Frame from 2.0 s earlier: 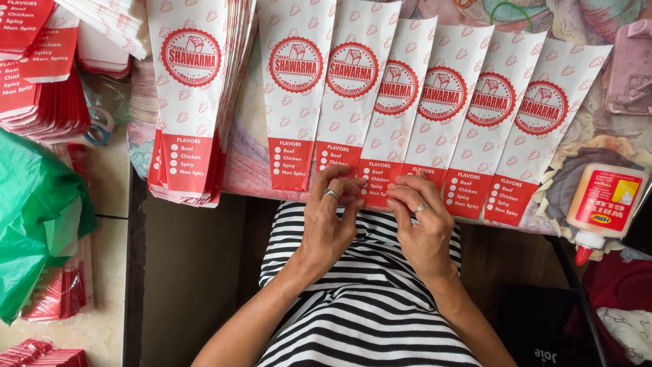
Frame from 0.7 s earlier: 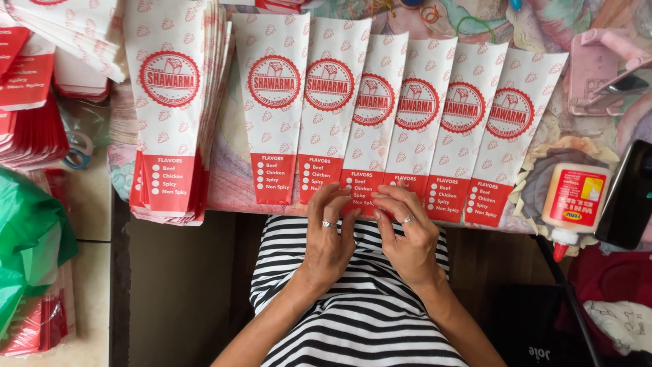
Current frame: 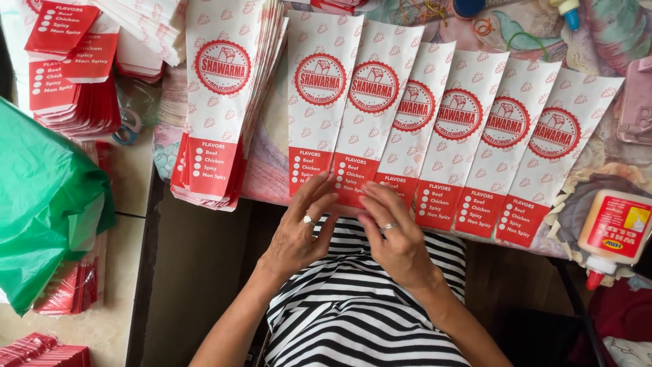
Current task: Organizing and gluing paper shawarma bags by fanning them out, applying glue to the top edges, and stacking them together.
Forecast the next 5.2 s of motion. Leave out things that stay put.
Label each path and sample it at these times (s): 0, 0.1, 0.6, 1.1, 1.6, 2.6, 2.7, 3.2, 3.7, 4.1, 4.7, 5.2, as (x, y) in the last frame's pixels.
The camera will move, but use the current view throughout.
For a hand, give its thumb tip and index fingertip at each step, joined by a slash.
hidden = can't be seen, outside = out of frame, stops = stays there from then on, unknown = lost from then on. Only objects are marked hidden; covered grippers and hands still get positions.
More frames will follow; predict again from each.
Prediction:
left hand: (338, 211)/(340, 196) (341, 210)/(344, 192) (332, 213)/(335, 210) (335, 205)/(332, 204) (343, 202)/(330, 192) (346, 204)/(332, 189) (333, 199)/(328, 191) (321, 201)/(327, 194) (291, 207)/(289, 186) (282, 205)/(289, 195) (286, 200)/(285, 199) (288, 192)/(280, 193)
right hand: (360, 214)/(358, 197) (354, 211)/(351, 196) (356, 219)/(355, 212) (356, 209)/(360, 212) (355, 207)/(362, 214) (358, 207)/(361, 205) (358, 208)/(360, 205) (359, 207)/(361, 204) (312, 208)/(306, 194) (310, 212)/(307, 204) (308, 205)/(311, 201) (306, 200)/(314, 205)

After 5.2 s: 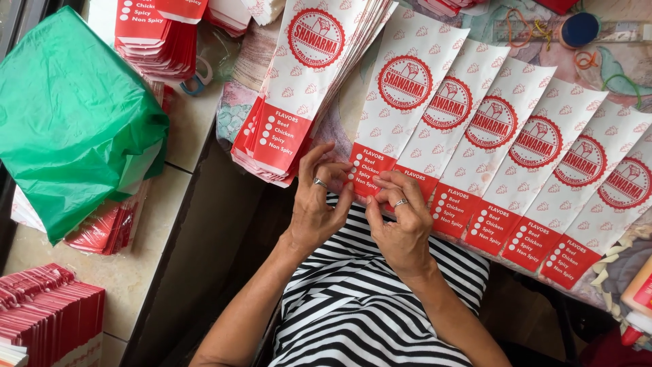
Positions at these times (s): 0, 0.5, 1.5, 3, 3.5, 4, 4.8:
bunch of red and white shawarma bags: (501, 151) (501, 151) (501, 151) (501, 151) (501, 151) (501, 153) (489, 154)
left hand: (353, 180)/(346, 180) (356, 179)/(343, 168) (354, 179)/(345, 161) (350, 180)/(363, 175) (359, 159)/(371, 151) (402, 146)/(388, 104) (500, 160)/(463, 114)
right hand: (368, 193)/(375, 199) (368, 189)/(377, 192) (362, 189)/(377, 189) (596, 240)/(537, 237) (628, 242)/(570, 241) (576, 232)/(637, 210) (526, 207)/(565, 180)

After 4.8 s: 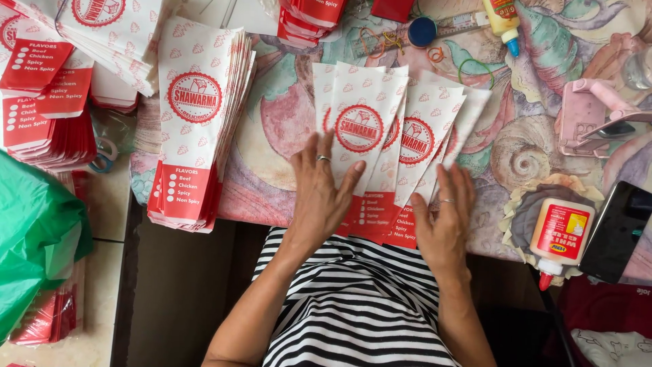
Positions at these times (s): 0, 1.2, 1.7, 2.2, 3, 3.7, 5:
white glue bottle with red cap: (560, 233) (585, 254) (606, 258) (625, 238) (617, 239) stops
round grey cloth pad: (540, 214) (540, 214) (544, 224) (545, 227) (528, 216) (524, 219) (535, 221)
black smartphone: (616, 231) (616, 231) (616, 231) outside outside stops
left hand: (365, 166)/(331, 132) (507, 233)/(517, 212) (534, 265)/(558, 242) (526, 249)/(543, 241) (505, 240)/(543, 210) (502, 226)/(502, 220) (516, 222)/(506, 214)
right hand: (413, 195)/(439, 164) (558, 258)/(620, 252) (584, 265)/outside (599, 241)/outside (553, 245)/(575, 233) (527, 253)/(554, 245) (546, 256)/(554, 261)

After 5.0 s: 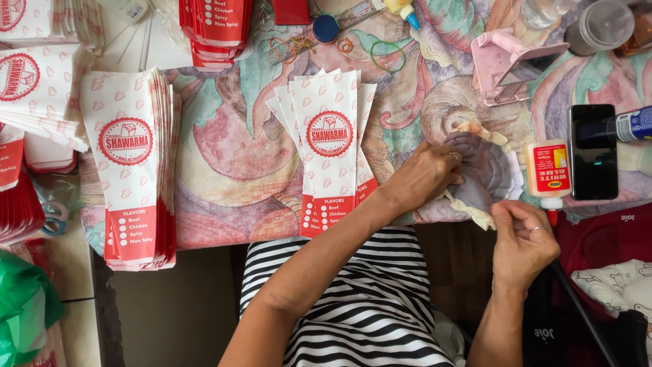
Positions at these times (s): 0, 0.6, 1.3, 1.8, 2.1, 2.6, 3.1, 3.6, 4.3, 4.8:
bunch of red and white shawarma bags: (329, 153) (329, 153) (329, 153) (333, 153) (334, 153) (333, 155) (277, 136) (288, 155) (294, 163) (304, 172)
left hand: (463, 179)/(453, 174) (464, 195)/(464, 190) (446, 184)/(437, 182) (315, 159)/(311, 151) (321, 168)/(304, 159) (314, 165)/(299, 155) (300, 162)/(298, 143) (278, 175)/(270, 143) (279, 174)/(270, 138) (304, 190)/(293, 141)
right hand: (497, 204)/(504, 206) (493, 195)/(502, 187) (507, 193)/(520, 195) (437, 198)/(446, 177) (362, 183)/(376, 155) (325, 174)/(348, 169) (315, 189)/(308, 156) (346, 181)/(346, 181) (372, 192)/(374, 171) (362, 188)/(371, 182)

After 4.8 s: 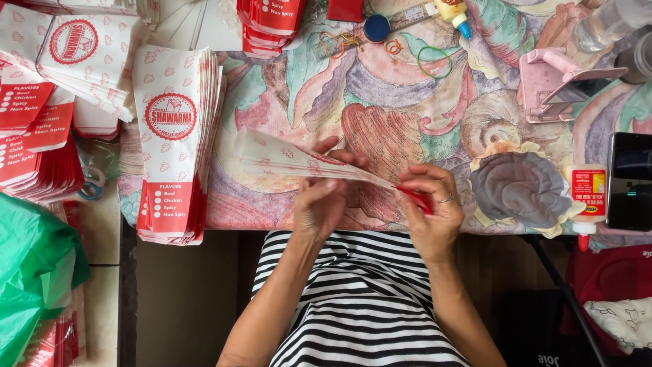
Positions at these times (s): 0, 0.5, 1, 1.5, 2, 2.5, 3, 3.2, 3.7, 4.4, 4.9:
bunch of red and white shawarma bags: (331, 169) (369, 181) (368, 197) (367, 196) (369, 195) (370, 193) stops
left hand: (339, 186)/(332, 137) (319, 189)/(300, 150) (321, 194)/(309, 158) (319, 189)/(312, 156) (316, 189)/(310, 155) (312, 187)/(312, 157) (315, 184)/(313, 157) (314, 185)/(311, 156) (315, 184)/(311, 154) (313, 183)/(302, 142) (321, 186)/(312, 159)
right hand: (393, 191)/(403, 186) (420, 200)/(443, 169) (465, 206)/(474, 197) (460, 204)/(463, 201) (455, 200)/(463, 194) (463, 199)/(472, 192) (465, 192)/(464, 184) (469, 205)/(470, 201) (450, 211)/(459, 208) (457, 200)/(458, 197) (441, 201)/(448, 188)

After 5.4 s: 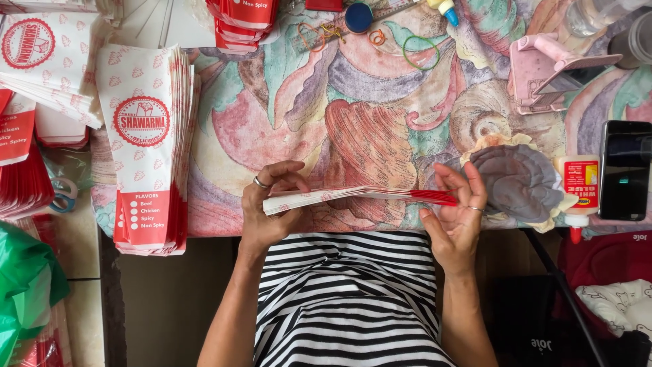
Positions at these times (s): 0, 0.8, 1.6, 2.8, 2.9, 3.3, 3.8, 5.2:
bunch of red and white shawarma bags: (360, 194) (360, 203) (359, 197) (348, 224) (353, 230) (297, 241) (284, 248) (391, 261)
left hand: (308, 201)/(306, 169) (307, 204)/(305, 178) (299, 199)/(300, 175) (277, 222)/(263, 198) (267, 230)/(232, 173) (410, 272)/(394, 271) (410, 317)/(406, 312) (394, 252)/(388, 253)
right hand: (418, 206)/(470, 162) (457, 200)/(453, 190) (444, 214)/(451, 182) (443, 229)/(451, 221) (437, 241)/(455, 216) (414, 274)/(447, 251) (408, 308)/(414, 298) (402, 248)/(403, 241)

